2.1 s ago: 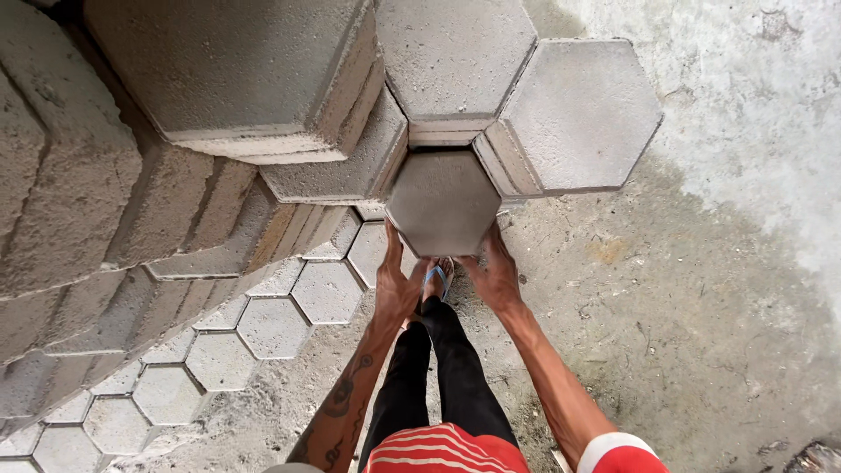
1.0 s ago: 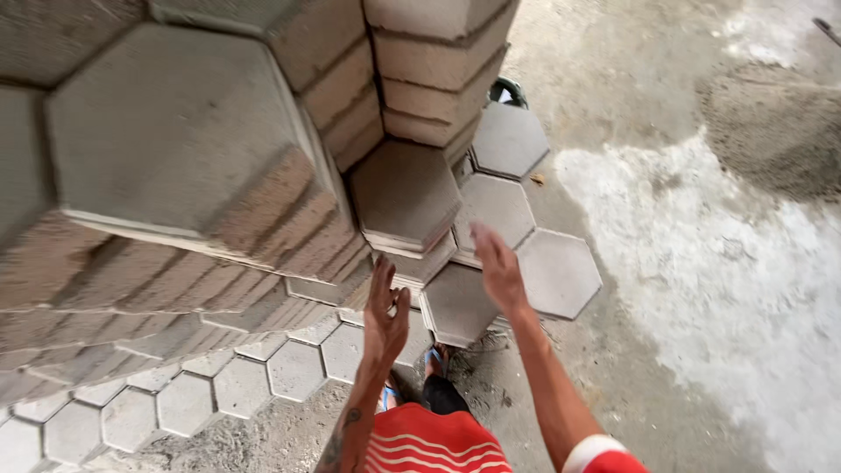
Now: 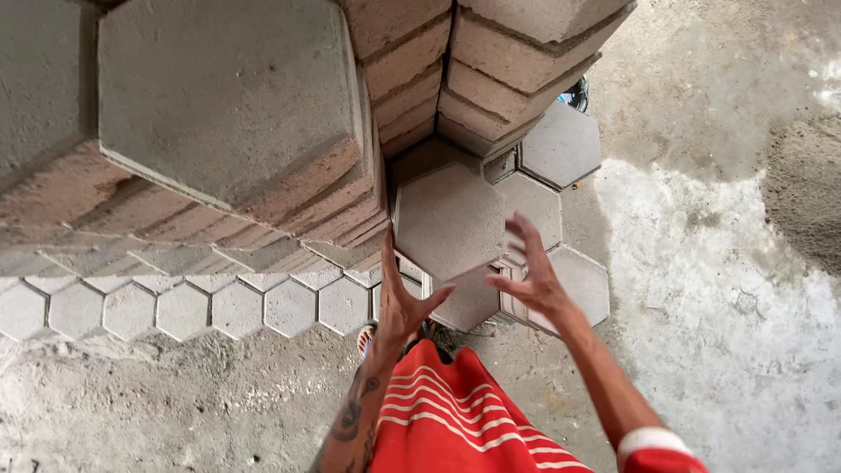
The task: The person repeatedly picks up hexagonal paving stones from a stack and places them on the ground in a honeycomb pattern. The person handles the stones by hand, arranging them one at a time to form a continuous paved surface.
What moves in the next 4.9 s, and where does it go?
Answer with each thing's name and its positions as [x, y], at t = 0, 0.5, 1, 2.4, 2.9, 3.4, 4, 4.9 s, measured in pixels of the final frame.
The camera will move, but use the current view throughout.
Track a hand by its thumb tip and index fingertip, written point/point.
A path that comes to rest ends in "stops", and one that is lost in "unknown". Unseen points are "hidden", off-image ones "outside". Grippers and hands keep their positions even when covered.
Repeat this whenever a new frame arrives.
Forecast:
gray hexagonal paving stone: [449, 221] [450, 225] [339, 367] [373, 422] [465, 320] [459, 315] [472, 293] [453, 307]
left hand: [455, 286]/[385, 232] [440, 290]/[381, 225] [340, 445]/[267, 398] [361, 449]/[342, 414] [439, 361]/[434, 290] [433, 351]/[417, 307] [443, 325]/[432, 282] [413, 294]/[413, 276]
right hand: [481, 281]/[515, 212] [472, 283]/[498, 193] [368, 426]/[366, 320] [377, 449]/[409, 421] [462, 368]/[507, 323] [452, 358]/[488, 336] [462, 336]/[487, 317] [483, 250]/[492, 236]

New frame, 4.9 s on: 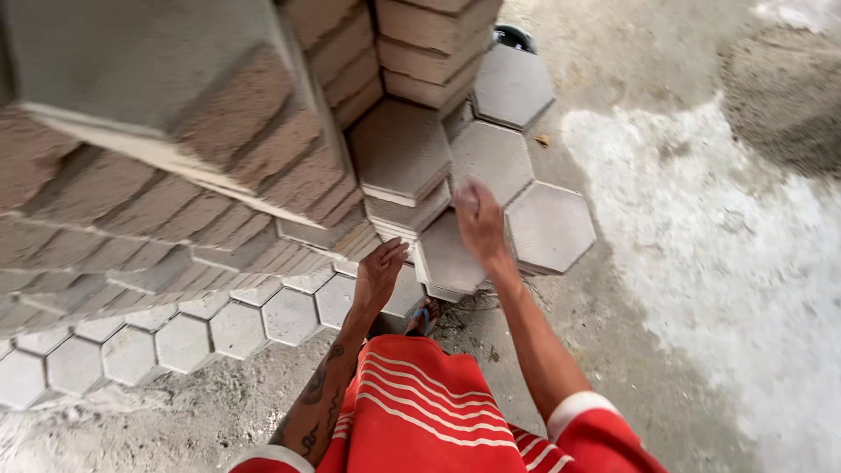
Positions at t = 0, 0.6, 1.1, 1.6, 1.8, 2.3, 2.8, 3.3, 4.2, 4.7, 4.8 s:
light gray hexagonal paving stone: [398, 148] [412, 182] [418, 203] [417, 211] [407, 244] [278, 429] outside [367, 370] [464, 264] [467, 242] [467, 242]
left hand: [403, 253]/[400, 238] [390, 239]/[370, 212] [422, 258]/[359, 211] [419, 266]/[363, 206] [408, 302]/[349, 237] outside/[242, 466] outside [352, 440]/[302, 385] [445, 278]/[419, 260] [443, 249]/[419, 236] [442, 248]/[419, 237]
right hand: [459, 190]/[467, 179] [431, 229]/[440, 222] [445, 229]/[465, 210] [445, 266]/[457, 183] [436, 297]/[445, 216] outside/[264, 385] outside/[247, 457] [411, 350]/[406, 349] [483, 258]/[481, 276] [489, 253]/[486, 269] [490, 258]/[485, 272]

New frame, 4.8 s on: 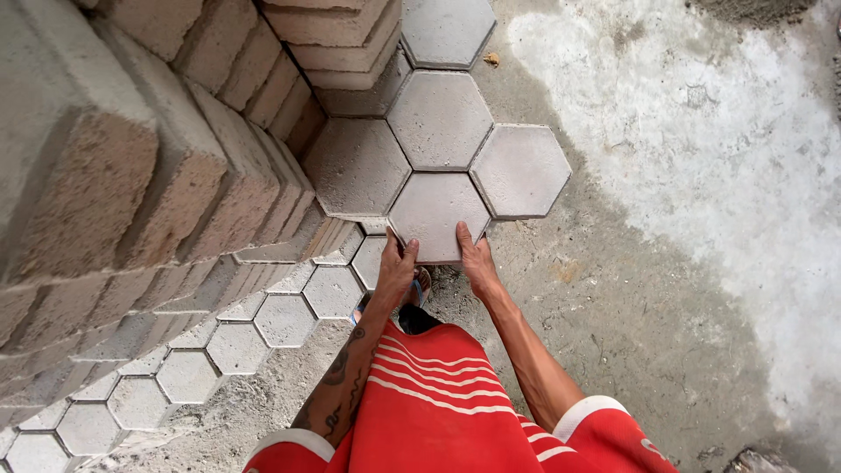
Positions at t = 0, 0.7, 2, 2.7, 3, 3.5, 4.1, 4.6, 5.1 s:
gray hexagonal paving stone: outside outside outside outside outside outside outside [333, 343] [358, 283]
left hand: [415, 234]/[387, 224] [204, 332]/[210, 309] [90, 432]/outside outside outside outside outside [357, 347]/[324, 313] [365, 307]/[339, 268]
right hand: [468, 230]/[466, 243] [315, 268]/[326, 215] [156, 375]/[74, 69] outside/[174, 387] outside outside outside/[293, 426] [355, 343]/[393, 293] [376, 307]/[398, 264]

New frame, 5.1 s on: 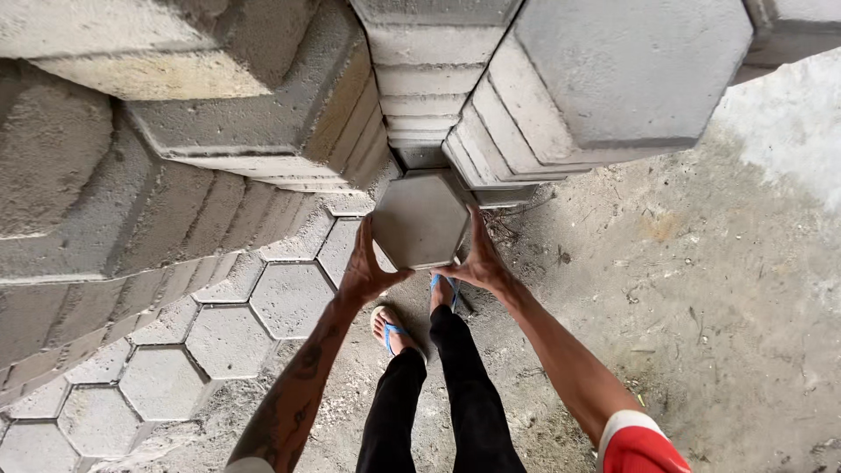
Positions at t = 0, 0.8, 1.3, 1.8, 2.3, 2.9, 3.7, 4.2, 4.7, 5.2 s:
gray hexagonal paving stone: [420, 221] [417, 190] [406, 187] stops
left hand: [416, 275]/[369, 214] [403, 241]/[370, 206] [409, 250]/[378, 223] outside unknown
right hand: [433, 274]/[466, 203] [427, 243]/[458, 209] [425, 260]/[444, 236] [444, 436]/[411, 323] unknown

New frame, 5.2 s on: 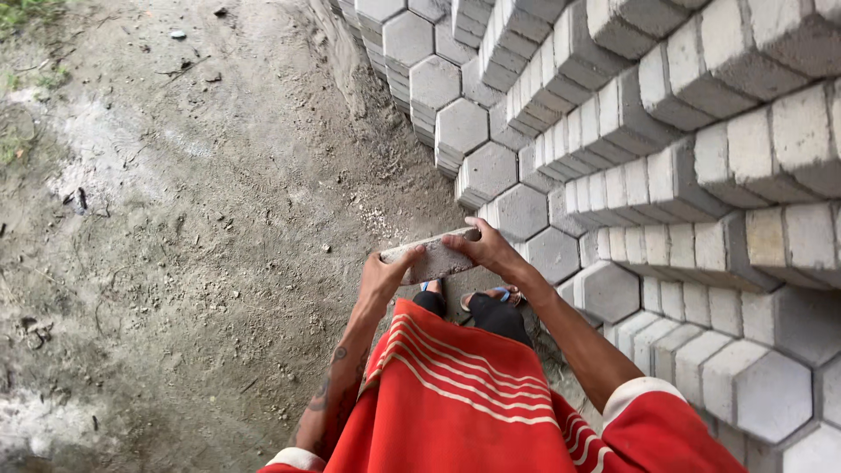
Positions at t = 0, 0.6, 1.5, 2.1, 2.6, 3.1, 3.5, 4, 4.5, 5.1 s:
rough dark gray hexagonal paving stone: [430, 255] [579, 318] [627, 305] [628, 302] [634, 306] stops
left hand: [425, 252]/[402, 267] [611, 320]/[558, 298] [608, 302]/[641, 274] [602, 299]/[622, 272] [606, 297]/[628, 275] [615, 303]/[630, 275] [641, 300]/[618, 297] outside outside outside
right hand: [438, 239]/[462, 220] [625, 320]/[607, 327] [591, 312]/[622, 326] [599, 311]/[619, 330] [611, 308]/[625, 332] [610, 310]/[622, 327] [650, 328]/[639, 328] outside outside outside

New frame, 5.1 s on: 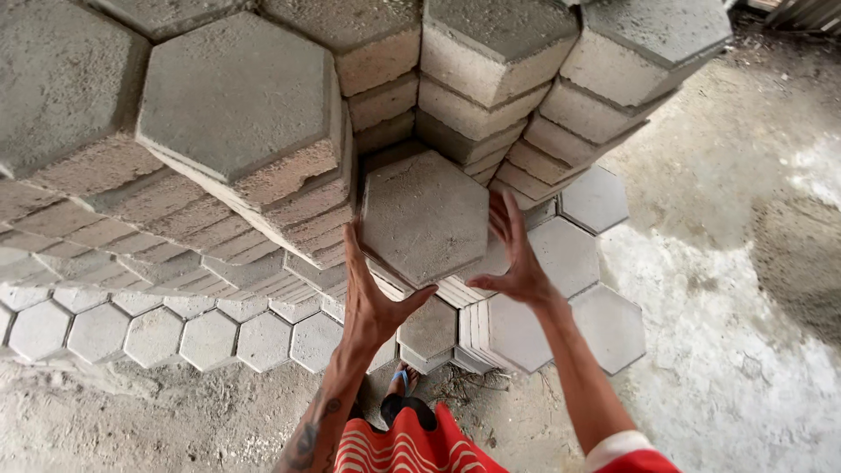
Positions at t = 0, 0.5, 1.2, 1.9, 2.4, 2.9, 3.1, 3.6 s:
rough gray hexagonal paving stone: [424, 219] [422, 233] outside outside [380, 432] [431, 340] [429, 340] [440, 325]
left hand: [436, 291]/[348, 224] [413, 314]/[343, 229] outside outside [368, 430]/[341, 408] [412, 365]/[410, 312] [406, 362]/[409, 311] [418, 347]/[412, 311]
right hand: [464, 288]/[505, 189] [451, 304]/[479, 201] outside/[199, 425] outside [395, 433]/[412, 427] [427, 380]/[467, 349] [420, 377]/[462, 351] [431, 361]/[457, 347]

